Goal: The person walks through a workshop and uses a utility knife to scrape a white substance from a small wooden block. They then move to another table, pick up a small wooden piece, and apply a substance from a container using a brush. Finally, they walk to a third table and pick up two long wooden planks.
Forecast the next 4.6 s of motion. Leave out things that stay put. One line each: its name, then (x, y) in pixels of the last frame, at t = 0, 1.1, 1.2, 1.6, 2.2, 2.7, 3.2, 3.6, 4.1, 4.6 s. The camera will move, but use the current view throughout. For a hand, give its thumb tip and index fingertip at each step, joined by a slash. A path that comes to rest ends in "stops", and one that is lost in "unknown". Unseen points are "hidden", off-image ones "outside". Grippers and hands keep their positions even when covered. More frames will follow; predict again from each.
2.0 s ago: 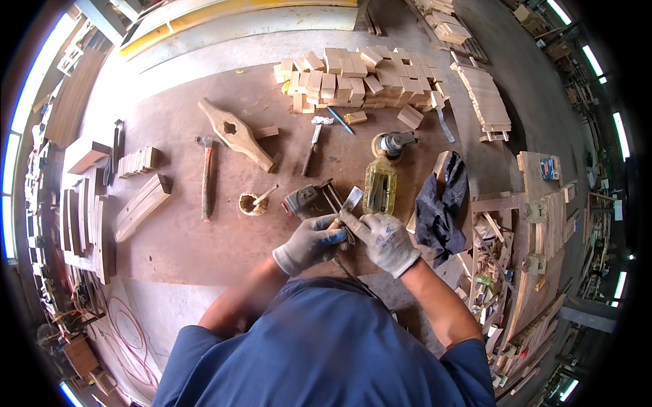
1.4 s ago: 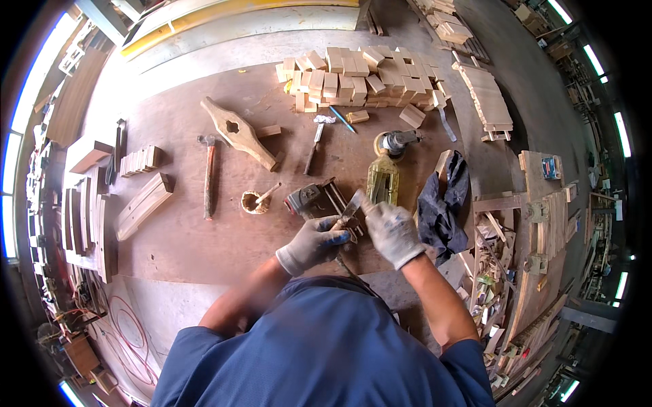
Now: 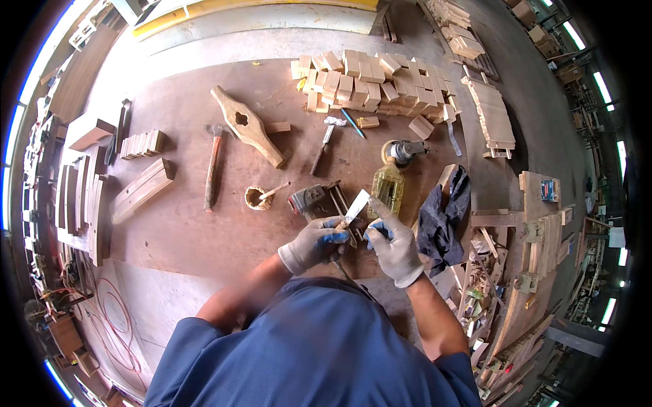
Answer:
wood-handled chisel: (350, 215) (351, 209) (351, 210) (351, 210) (389, 261) (381, 284) (372, 305) (332, 243) (334, 254) (344, 284)
left hand: (348, 229)/(354, 229) (350, 226)/(357, 219) (349, 226)/(356, 221) (351, 227)/(351, 226) (378, 273)/(386, 270) (370, 290)/(376, 287) (357, 308)/(354, 312) (319, 265)/(332, 259) (323, 267)/(333, 265) (268, 256)/(269, 248)
right hand: (372, 232)/(372, 203) (365, 237)/(354, 212) (368, 234)/(358, 210) (372, 231)/(366, 200) (411, 291)/(413, 264) (366, 308)/(390, 294) (345, 316)/(367, 305) (313, 286)/(310, 286) (302, 268)/(309, 262) (331, 292)/(326, 299)

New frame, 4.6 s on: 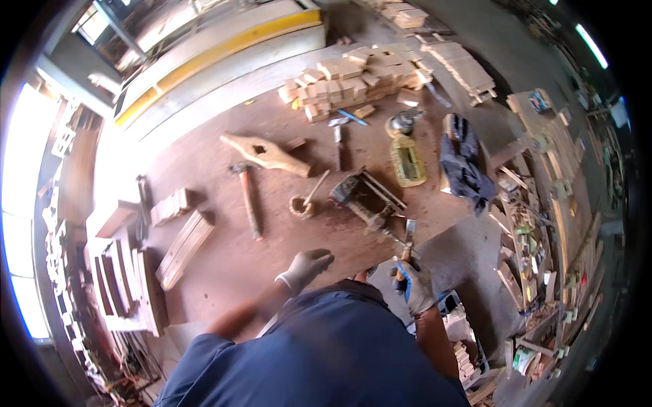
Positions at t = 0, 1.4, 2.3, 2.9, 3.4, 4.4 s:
wood-handled chisel: (407, 247) (426, 222) (423, 210) stops
small round glue cup: (302, 208) (310, 228) (358, 228) (360, 233) (357, 231) (347, 229)
thin wooden glue brush stick: (317, 187) (322, 204) (386, 247) (365, 271) (367, 254) (389, 245)
left hand: (329, 260)/(326, 255) (324, 239)/(307, 221) (368, 244)/(355, 210) (366, 243)/(357, 213) (366, 244)/(356, 212) (356, 243)/(347, 211)
right hand: (400, 261)/(398, 270) (426, 220)/(420, 226) (380, 243)/(383, 237) (359, 259)/(363, 246) (369, 256)/(372, 246) (381, 239)/(381, 234)

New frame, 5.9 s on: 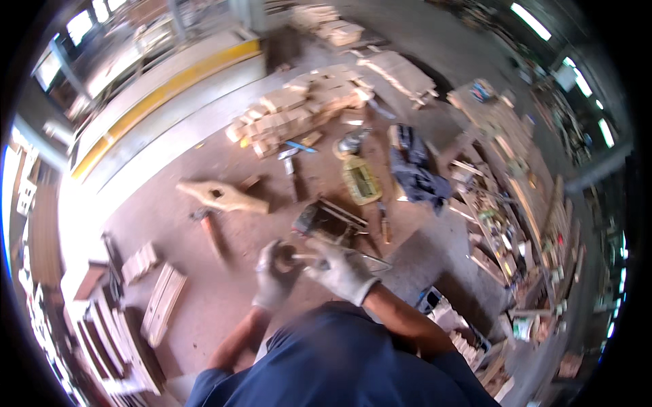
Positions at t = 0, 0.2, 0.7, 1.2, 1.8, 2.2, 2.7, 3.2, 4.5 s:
small round glue cup: (284, 259) (269, 251) (239, 233) stops
thin wooden glue brush stick: (306, 256) (282, 245) (223, 214) stops
left hand: (301, 261)/(283, 243) (262, 244)/(249, 235) (249, 255)/(234, 247) (318, 291)/(310, 301) (317, 302)/(310, 307) (313, 284)/(313, 283) (314, 285)/(312, 287) (303, 292)/(306, 293) (281, 292)/(281, 286)
right hand: (311, 269)/(312, 249) (324, 281)/(327, 266) (371, 310)/(377, 311) (376, 354)/(371, 365) (372, 366)/(364, 372) (360, 390)/(352, 393) (300, 392)/(298, 388) (305, 396)/(301, 395) (315, 404)/(306, 403)

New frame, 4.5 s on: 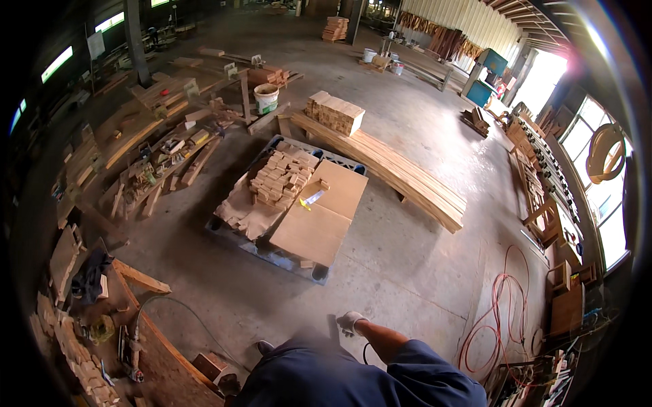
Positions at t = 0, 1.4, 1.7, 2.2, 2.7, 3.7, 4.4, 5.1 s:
left hand: (236, 376)/(232, 376) (253, 385)/(254, 387) (250, 382)/(250, 384) (219, 335)/(218, 336) (192, 300)/(192, 299) (134, 219)/(136, 225) (113, 205)/(114, 206) (92, 185)/(92, 187)
right hand: (335, 320)/(339, 328) (342, 314)/(341, 316) (349, 317)/(348, 320) (318, 291)/(321, 295) (274, 263)/(283, 270) (174, 197)/(174, 200) (136, 171)/(138, 176) (135, 156)/(138, 155)

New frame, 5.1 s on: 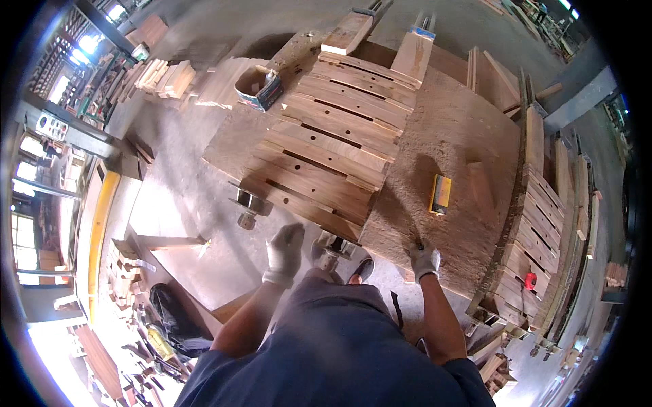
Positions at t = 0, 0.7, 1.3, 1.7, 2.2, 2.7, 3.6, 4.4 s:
left hand: (299, 231)/(299, 226) (320, 200)/(319, 188) (300, 178)/(288, 160) (294, 169)/(278, 151) (296, 167)/(276, 150) (294, 166)/(277, 150) (358, 212)/(355, 187) (359, 209)/(349, 179)
right hand: (411, 246)/(417, 242) (436, 224)/(442, 227) (403, 240)/(414, 240) (402, 239)/(413, 241) (402, 242)/(413, 242) (400, 241)/(410, 240) (394, 236)/(407, 236) (394, 237)/(401, 240)

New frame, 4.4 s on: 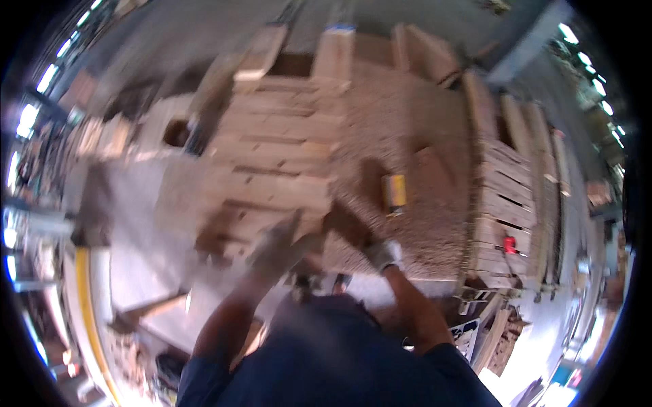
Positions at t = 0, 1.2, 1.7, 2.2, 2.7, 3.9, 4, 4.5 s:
left hand: (313, 239)/(295, 210) (306, 270)/(306, 264) (311, 274)/(308, 265) (286, 313)/(277, 303) (296, 368)/(298, 367) (344, 405)/(348, 402) (350, 397)/(352, 394) (355, 388)/(355, 382)
right hand: (361, 244)/(368, 243) (351, 241)/(356, 238) (355, 239)/(358, 238) (357, 249)/(363, 242) (334, 303)/(340, 292) (294, 394)/(292, 386) (288, 397)/(285, 389) (275, 406)/(272, 402)

